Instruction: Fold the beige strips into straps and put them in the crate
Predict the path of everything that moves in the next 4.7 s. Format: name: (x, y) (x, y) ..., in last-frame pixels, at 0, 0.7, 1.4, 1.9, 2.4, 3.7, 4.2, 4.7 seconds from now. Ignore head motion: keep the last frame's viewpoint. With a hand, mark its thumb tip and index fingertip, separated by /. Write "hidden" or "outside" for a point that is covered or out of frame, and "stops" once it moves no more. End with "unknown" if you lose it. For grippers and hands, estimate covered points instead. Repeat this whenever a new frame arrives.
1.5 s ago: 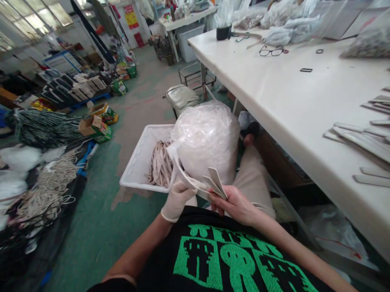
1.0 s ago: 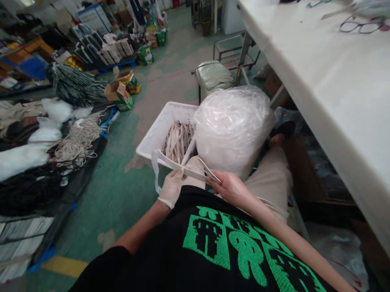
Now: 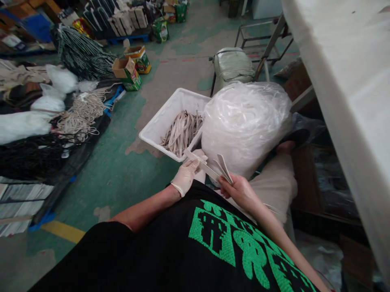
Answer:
bunch of beige strips: (224, 169) (223, 165) (250, 192) (238, 194) (296, 194) (328, 170) (318, 184) (209, 168)
beige strip: (202, 165) (206, 165) (222, 178) (211, 170) (211, 177) (263, 177) (211, 177) hidden
clear plastic sleeve: (194, 158) (201, 161) (202, 161) (205, 165) (211, 177) (263, 177) (211, 177) hidden
left hand: (203, 162)/(205, 161) (218, 170)/(220, 170) (204, 162)/(211, 162) (218, 175)/(224, 177) unknown
right hand: (214, 175)/(219, 186) (217, 172)/(218, 182) (240, 190)/(233, 184) (231, 192)/(224, 189) (260, 203)/(254, 207) (281, 168)/(270, 167) (285, 181)/(285, 192) (207, 173)/(203, 168)

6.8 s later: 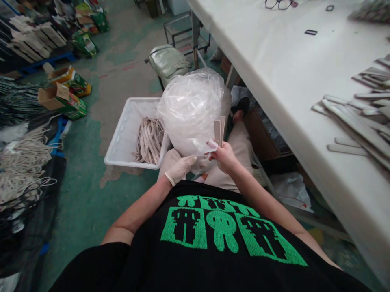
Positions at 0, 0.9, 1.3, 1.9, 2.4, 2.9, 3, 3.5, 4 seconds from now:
bunch of beige strips: (219, 133) (221, 129) (201, 148) (197, 156) (186, 156) (182, 156) (181, 156) (196, 159) (184, 159)
clear plastic sleeve: (204, 156) (198, 159) (148, 162) (176, 162) (174, 161) (169, 161) (168, 161) (165, 162) (159, 161)
beige strip: hidden hidden hidden (191, 169) (183, 169) (181, 165) (181, 165) (184, 165) (166, 162)
left hand: (196, 155)/(201, 156) (190, 180)/(191, 180) (93, 140)/(98, 136) (175, 160)/(175, 160) (174, 157)/(175, 158) (179, 158)/(177, 155) (181, 160)/(179, 157) (173, 160)/(171, 158) (174, 162)/(174, 161)
right hand: (205, 143)/(208, 148) (209, 133)/(212, 139) (192, 156)/(193, 157) (188, 165)/(188, 163) (186, 168)/(181, 156) (186, 165)/(182, 151) (187, 165)/(182, 150) (193, 166)/(195, 172) (187, 165)/(193, 172)

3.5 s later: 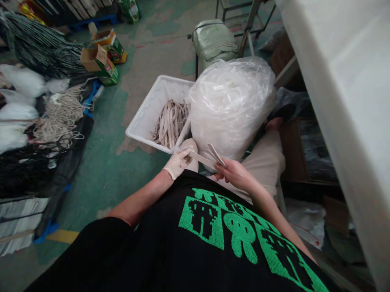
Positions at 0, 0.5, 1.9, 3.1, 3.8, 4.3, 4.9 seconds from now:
bunch of beige strips: (217, 157) (205, 155) (215, 157) (222, 171) (247, 154) (221, 178) (271, 171)
clear plastic sleeve: (184, 151) (180, 149) (190, 152) (185, 153) (187, 151) (190, 153) (203, 175)
beige strip: (202, 160) (186, 152) (195, 154) (203, 167) (214, 175) (208, 169) (203, 175)
left hand: (193, 151)/(191, 149) (195, 155)/(194, 153) (202, 155)/(202, 154) (193, 151)/(195, 151) (193, 151)/(199, 147) (196, 153)/(202, 150) (173, 138)/(180, 135)
right hand: (212, 164)/(212, 170) (207, 162)/(211, 170) (212, 163)/(217, 173) (217, 176)/(223, 186) (227, 161)/(225, 159) (216, 176)/(211, 176) (245, 184)/(240, 186)

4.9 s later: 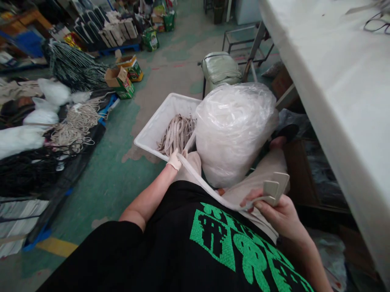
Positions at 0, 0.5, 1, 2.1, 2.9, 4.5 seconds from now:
bunch of beige strips: (275, 188) (269, 151) (249, 158) (203, 173) (249, 171) (250, 167)
clear plastic sleeve: (207, 188) (209, 199) (228, 182) (168, 138) hidden hidden
beige strip: (207, 188) (209, 199) (228, 182) (168, 138) hidden hidden
left hand: (179, 149)/(186, 147) (214, 162)/(219, 161) (241, 172)/(241, 167) (171, 107)/(168, 107) (210, 109)/(208, 109) (203, 135)/(206, 136)
right hand: (249, 200)/(244, 202) (254, 159)/(243, 159) (240, 164)/(232, 163) (202, 178)/(195, 173) (243, 172)/(236, 171) (241, 168)/(235, 167)

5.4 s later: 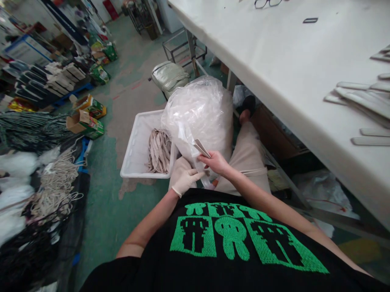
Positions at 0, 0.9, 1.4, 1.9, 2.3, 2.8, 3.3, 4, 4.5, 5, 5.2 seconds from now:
bunch of beige strips: (203, 150) (226, 161) (223, 161) (228, 169) (228, 170) (187, 175) (187, 170) (198, 169) (216, 170) (243, 171) (247, 181)
clear plastic sleeve: (193, 150) (195, 146) (202, 149) (203, 149) (192, 136) (2, 236) (158, 169) (174, 166) (180, 161) stops
beige strip: hidden (213, 168) (220, 169) (215, 159) (208, 150) (107, 199) (163, 171) (179, 167) (184, 162) (208, 175) (206, 175)
left hand: (205, 175)/(204, 172) (202, 151)/(203, 154) (212, 156)/(210, 158) (220, 159)/(218, 160) (219, 165)/(221, 166) (140, 181)/(140, 175) (168, 170)/(170, 168) (183, 169)/(187, 167) (180, 166)/(182, 152) (180, 163)/(182, 158) (182, 164)/(184, 161)
right hand: (196, 157)/(198, 159) (216, 167)/(217, 179) (216, 164)/(218, 175) (224, 172)/(226, 184) (225, 173)/(226, 184) (186, 182)/(194, 189) (189, 175)/(198, 184) (196, 176)/(204, 184) unknown

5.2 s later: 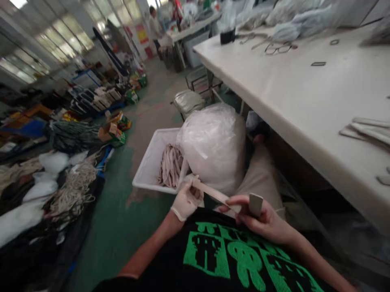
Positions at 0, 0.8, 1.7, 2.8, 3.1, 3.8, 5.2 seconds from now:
bunch of beige strips: (255, 206) (214, 193) (235, 161) (260, 168) (208, 189) (231, 181) (213, 155)
clear plastic sleeve: (192, 181) (190, 184) (211, 212) (207, 209) (166, 182) hidden hidden
beige strip: (214, 195) (197, 187) (211, 212) (207, 209) (166, 182) hidden hidden
clear plastic sleeve: hidden hidden hidden hidden hidden (192, 151) (205, 175)
left hand: (192, 181)/(195, 178) (207, 194)/(214, 196) unknown
right hand: (235, 215)/(223, 205) (211, 194)/(205, 194) (226, 163)/(223, 168) (246, 168)/(247, 175) (205, 189)/(201, 190) (223, 181)/(220, 185) (205, 162)/(206, 162)

